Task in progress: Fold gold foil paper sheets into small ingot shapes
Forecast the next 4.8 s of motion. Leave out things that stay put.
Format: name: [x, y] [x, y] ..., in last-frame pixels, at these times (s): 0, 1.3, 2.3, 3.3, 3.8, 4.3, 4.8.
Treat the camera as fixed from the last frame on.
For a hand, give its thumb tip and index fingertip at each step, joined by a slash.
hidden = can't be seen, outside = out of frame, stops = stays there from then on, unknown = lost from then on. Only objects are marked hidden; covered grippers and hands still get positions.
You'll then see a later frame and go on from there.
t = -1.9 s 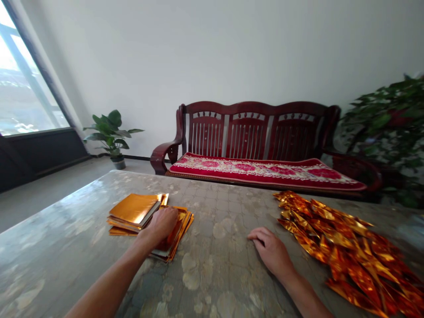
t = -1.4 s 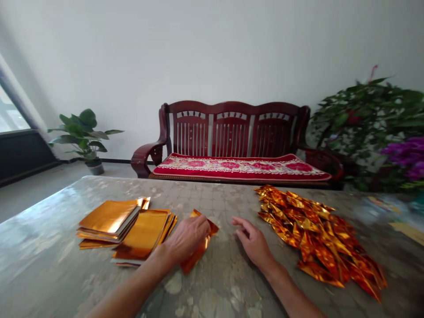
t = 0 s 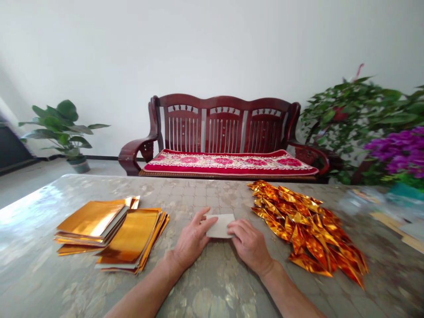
left hand: [203, 233]/[216, 219] [209, 228]/[205, 232] [208, 226]/[204, 232] [206, 230]/[203, 234] [212, 232]/[215, 235] [213, 244]/[214, 244] [207, 246]/[210, 245]
right hand: [237, 234]/[227, 236] [230, 229]/[229, 233] [231, 229]/[232, 235] [229, 228]/[231, 233] [230, 228]/[232, 229] [224, 230]/[227, 220] [237, 224]/[236, 226]

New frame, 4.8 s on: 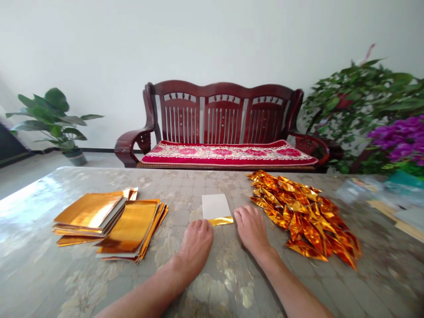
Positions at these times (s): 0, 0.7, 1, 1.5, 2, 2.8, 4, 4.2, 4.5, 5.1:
left hand: [206, 235]/[209, 233] [210, 232]/[216, 232] [217, 232]/[225, 229] [215, 223]/[221, 216] [216, 227]/[217, 219] [213, 220]/[212, 225] [210, 220]/[205, 224] stops
right hand: [236, 213]/[235, 216] [234, 215]/[236, 219] [235, 209]/[237, 208] [226, 218]/[220, 209] [230, 220]/[227, 220] [228, 220]/[226, 221] [234, 221]/[234, 227] [233, 221]/[234, 226] [234, 222]/[234, 227] [232, 217]/[232, 220]

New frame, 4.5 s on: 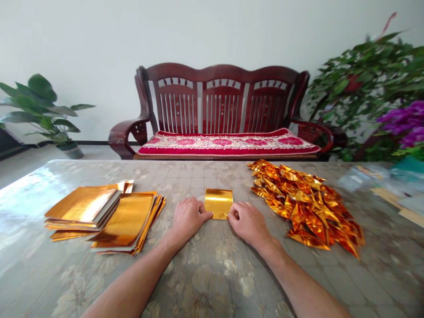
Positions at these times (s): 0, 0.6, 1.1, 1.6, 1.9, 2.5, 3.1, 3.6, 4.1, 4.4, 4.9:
gold foil paper sheet: [219, 204] [216, 201] [216, 202] [216, 202] [217, 202] [217, 201] [216, 200] [213, 196] [217, 198] [222, 205] [219, 203]
left hand: [210, 213]/[203, 215] [211, 211]/[202, 215] [212, 212]/[202, 215] [212, 212]/[203, 215] [211, 213]/[204, 209] [212, 225]/[216, 221] [208, 219]/[209, 219] [206, 210]/[206, 214] [223, 219]/[224, 220] [218, 215]/[226, 207] [214, 213]/[213, 216]
right hand: [234, 212]/[234, 218] [232, 207]/[232, 211] [233, 207]/[233, 211] [233, 207]/[233, 211] [233, 208]/[233, 210] [229, 217]/[222, 216] [231, 210]/[231, 215] [232, 204]/[231, 203] [230, 202]/[228, 208] [230, 204]/[223, 197] [226, 214]/[227, 217]

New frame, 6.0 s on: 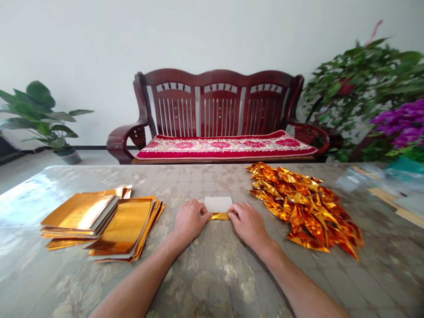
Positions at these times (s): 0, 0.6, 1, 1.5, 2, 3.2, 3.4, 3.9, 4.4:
gold foil paper sheet: [219, 208] [218, 207] [217, 208] [219, 208] [218, 207] [220, 210] [217, 216] [216, 223] [216, 220]
left hand: [209, 212]/[205, 217] [208, 211]/[203, 216] [208, 211]/[202, 217] [215, 219]/[218, 218] [214, 227]/[221, 218] [204, 217]/[209, 211] [206, 214]/[211, 207] [206, 212]/[215, 206] [197, 208]/[210, 204]
right hand: [231, 212]/[231, 215] [229, 211]/[230, 214] [230, 210]/[230, 213] [229, 211]/[230, 213] [230, 210]/[230, 212] [229, 219]/[223, 224] [223, 226]/[215, 232] [224, 222]/[214, 222] [221, 223]/[214, 222]

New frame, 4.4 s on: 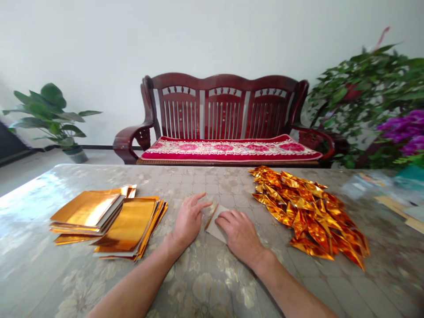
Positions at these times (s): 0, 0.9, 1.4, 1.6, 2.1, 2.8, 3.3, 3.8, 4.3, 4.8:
gold foil paper sheet: [218, 223] [224, 219] [222, 216] stops
left hand: [200, 209]/[212, 207] [206, 224]/[214, 223] [221, 234]/[215, 224] [212, 224]/[213, 223] [217, 222]/[214, 222] [209, 214]/[210, 215] [209, 211]/[208, 216] stops
right hand: [223, 225]/[216, 224] [240, 229]/[224, 222] [229, 222]/[227, 224] [229, 225]/[224, 219] [233, 218]/[228, 216] [232, 212]/[230, 214] [233, 211]/[232, 216] [233, 211]/[232, 216] [233, 211]/[232, 216] [232, 210]/[234, 212]

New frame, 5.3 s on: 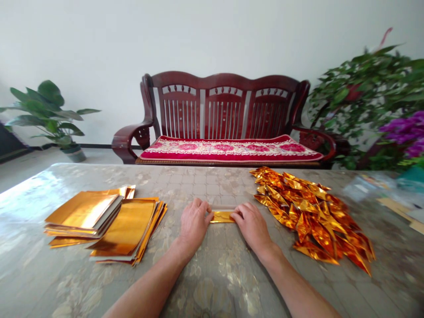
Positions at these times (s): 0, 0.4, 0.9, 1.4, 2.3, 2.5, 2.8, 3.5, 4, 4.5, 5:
left hand: [211, 214]/[209, 213] [219, 222]/[221, 222] [218, 230]/[224, 219] [209, 229]/[216, 218] [210, 223]/[215, 226] [211, 223]/[214, 225] [217, 222]/[213, 229] [209, 216]/[210, 218] stops
right hand: [234, 212]/[235, 218] [234, 213]/[235, 217] [227, 214]/[233, 214] [238, 212]/[242, 211] [224, 222]/[225, 228] [225, 220]/[225, 226] [224, 224]/[224, 225] [222, 217]/[223, 223] [224, 217]/[225, 221] stops

